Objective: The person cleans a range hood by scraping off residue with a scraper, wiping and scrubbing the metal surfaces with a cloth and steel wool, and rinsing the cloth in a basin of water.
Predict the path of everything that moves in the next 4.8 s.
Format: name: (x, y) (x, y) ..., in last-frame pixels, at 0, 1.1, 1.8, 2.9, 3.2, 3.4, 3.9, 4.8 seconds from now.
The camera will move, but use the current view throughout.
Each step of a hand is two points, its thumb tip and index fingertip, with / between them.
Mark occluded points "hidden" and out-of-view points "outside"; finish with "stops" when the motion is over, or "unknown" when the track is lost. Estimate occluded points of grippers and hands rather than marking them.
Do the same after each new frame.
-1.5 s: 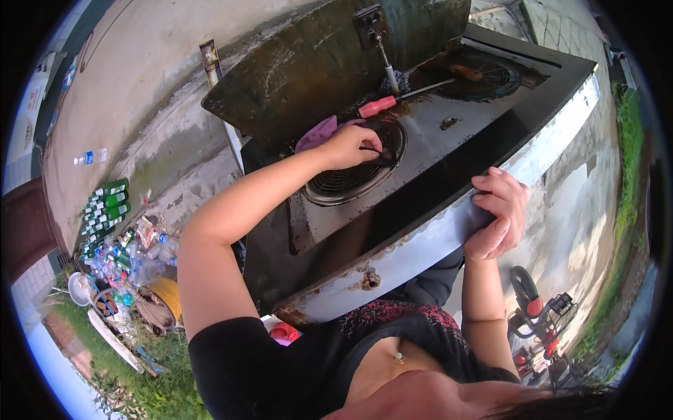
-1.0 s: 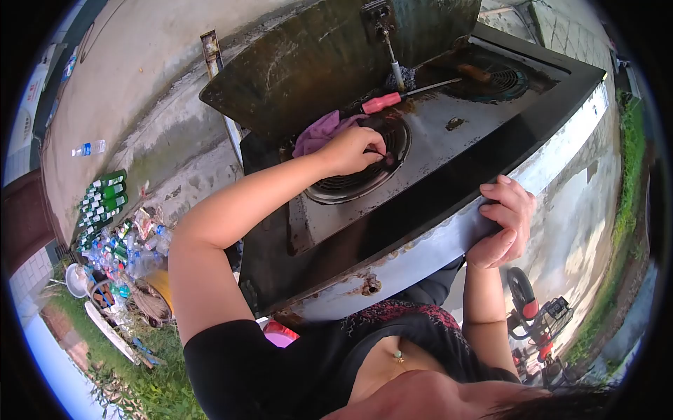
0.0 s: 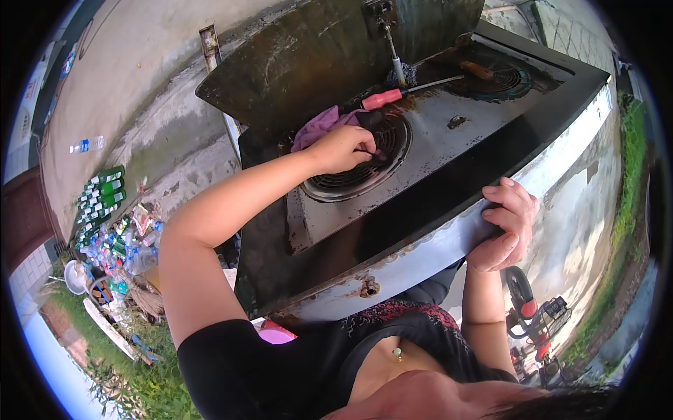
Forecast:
purple and dark grey cloth: (324, 126) (322, 127) (339, 131) (326, 126) (326, 129) (324, 128) (325, 128) (330, 121)
left hand: (370, 156)/(371, 148) (374, 148)/(374, 142) (352, 111)/(349, 110) (397, 133)/(393, 128) (396, 139)/(391, 133) (396, 132)/(392, 126) (396, 131)/(392, 127) (405, 118)/(405, 115)

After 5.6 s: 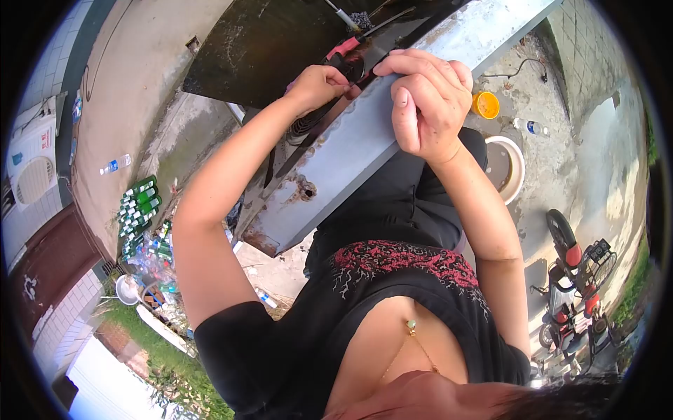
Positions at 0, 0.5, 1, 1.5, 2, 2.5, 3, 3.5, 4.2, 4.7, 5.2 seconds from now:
purple and dark grey cloth: (293, 86) (279, 90) (270, 82) (265, 82) (309, 87) (309, 82) (284, 74) (277, 83) (266, 90) (261, 86) (281, 80)
left hand: (346, 89)/(345, 88) (327, 105)/(328, 103) (338, 79)/(336, 73) (337, 89)/(334, 84) (303, 119)/(307, 111) (300, 112)/(308, 106) (327, 94)/(330, 87) (285, 127)/(289, 121) (334, 75)/(333, 69) (340, 79)/(341, 75) (318, 60)/(313, 60)
right hand: (395, 86)/(402, 92) (392, 100)/(392, 100) (391, 68)/(395, 76) (391, 65)/(397, 75) (401, 74)/(395, 74) (400, 74)/(395, 72) (398, 70)/(405, 81) (396, 67)/(406, 80) (395, 65)/(404, 79) (394, 63)/(406, 78) (399, 68)/(407, 82)

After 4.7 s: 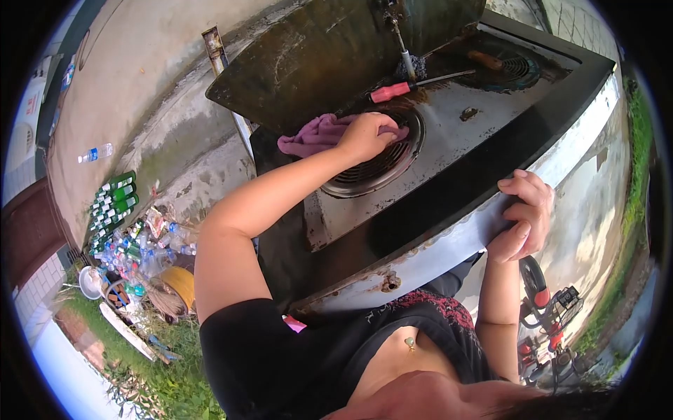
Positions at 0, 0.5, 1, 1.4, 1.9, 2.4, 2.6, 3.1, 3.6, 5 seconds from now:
purple and dark grey cloth: (323, 133) (350, 136) (338, 118) stops
steel wool scrubber: (414, 67) (414, 67) (414, 67) (427, 60) (391, 48) (415, 79) (387, 16) (312, 30) (340, 95) (383, 112)
left hand: (392, 135)/(393, 130) (375, 108)/(368, 105) (400, 75)/(413, 51) (431, 70)/(433, 65) (394, 62)/(405, 49) (405, 93)/(415, 75) (386, 31)/(398, 19) (300, 52)/(314, 30) (333, 81)/(343, 77) (393, 117)/(391, 105)
right hand: (523, 215)/(510, 212) (518, 214)/(510, 217) (511, 215)/(512, 219) stops

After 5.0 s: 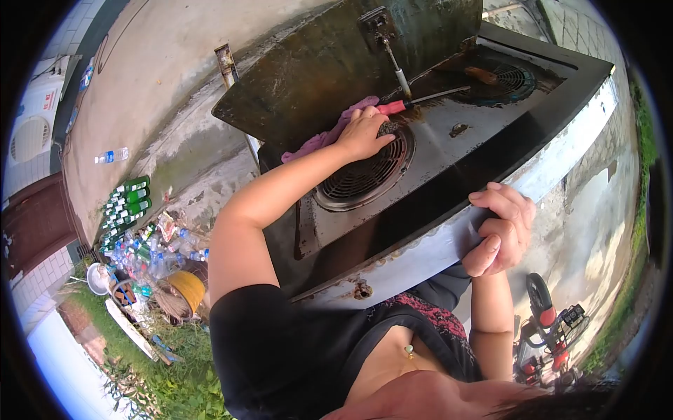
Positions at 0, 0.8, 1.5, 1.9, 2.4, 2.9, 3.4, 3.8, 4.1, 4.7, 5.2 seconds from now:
steel wool scrubber: (379, 130) (386, 128) (390, 133) (386, 131) (389, 136) (381, 132) (387, 141) (387, 139) (388, 142) (390, 131) (379, 126)
left hand: (388, 135)/(387, 123) (390, 134)/(391, 126) (390, 139)/(395, 133) (385, 134)/(388, 129) (390, 142)/(393, 134) (381, 135)/(385, 130) (387, 139)/(391, 137) (388, 139)/(392, 135) (388, 149)/(391, 143) (391, 140)/(392, 133) (379, 129)/(381, 127)

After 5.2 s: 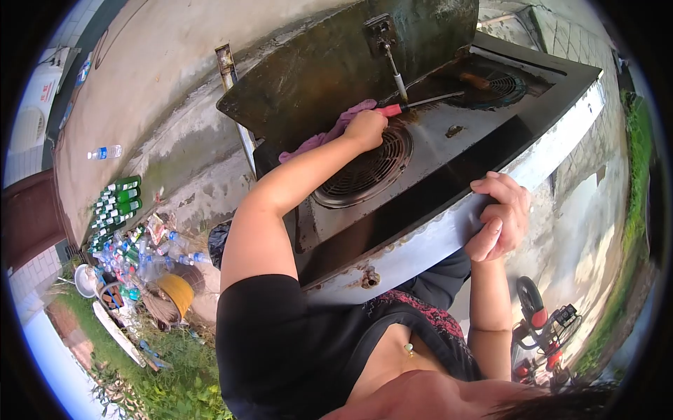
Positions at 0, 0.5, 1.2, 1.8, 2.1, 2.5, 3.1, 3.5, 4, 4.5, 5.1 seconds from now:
steel wool scrubber: (376, 128) (389, 130) (385, 137) (375, 124) (377, 122) (382, 124) (383, 124) (382, 128) (391, 130) (377, 128) (387, 131)
left hand: (376, 131)/(378, 129) (386, 136)/(389, 135) (390, 143)/(393, 139) (387, 127)/(383, 125) (386, 127)/(383, 122) (383, 130)/(386, 126) (384, 129)/(386, 125) (384, 133)/(386, 131) (394, 132)/(396, 128) (378, 128)/(382, 127) (385, 131)/(388, 129)

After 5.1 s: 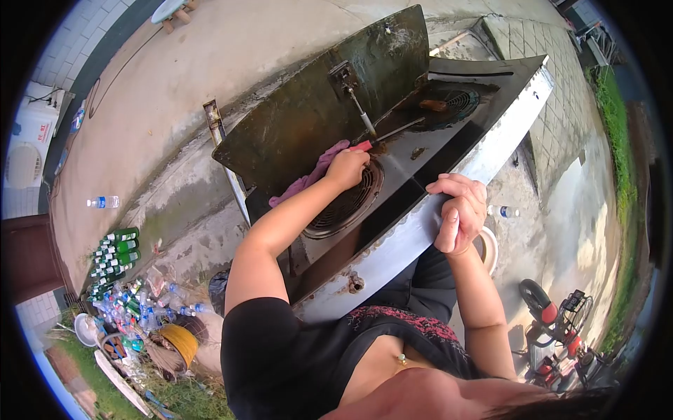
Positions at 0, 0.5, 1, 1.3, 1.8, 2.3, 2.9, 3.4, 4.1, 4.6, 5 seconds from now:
steel wool scrubber: (361, 166) (394, 162) (508, 231) (478, 243) (460, 196) (450, 198) (520, 188) (450, 149) (310, 108) (276, 139) (299, 148)
left hand: (360, 166)/(362, 164) (404, 147)/(401, 137) (483, 225)/(518, 179) (477, 190)/(494, 135) (452, 188)/(442, 113) (434, 180)/(415, 116) (511, 156)/(502, 105) (455, 159)/(440, 108) (304, 128)/(315, 108) (287, 149)/(290, 139) (307, 158)/(307, 152)
right hand: (446, 204)/(449, 213) (436, 210)/(452, 192) (513, 228)/(514, 217) (485, 236)/(480, 235) (458, 196)/(461, 194) (453, 192)/(449, 191) (529, 192)/(520, 172) (477, 144)/(446, 116) (387, 195)/(389, 178) unknown

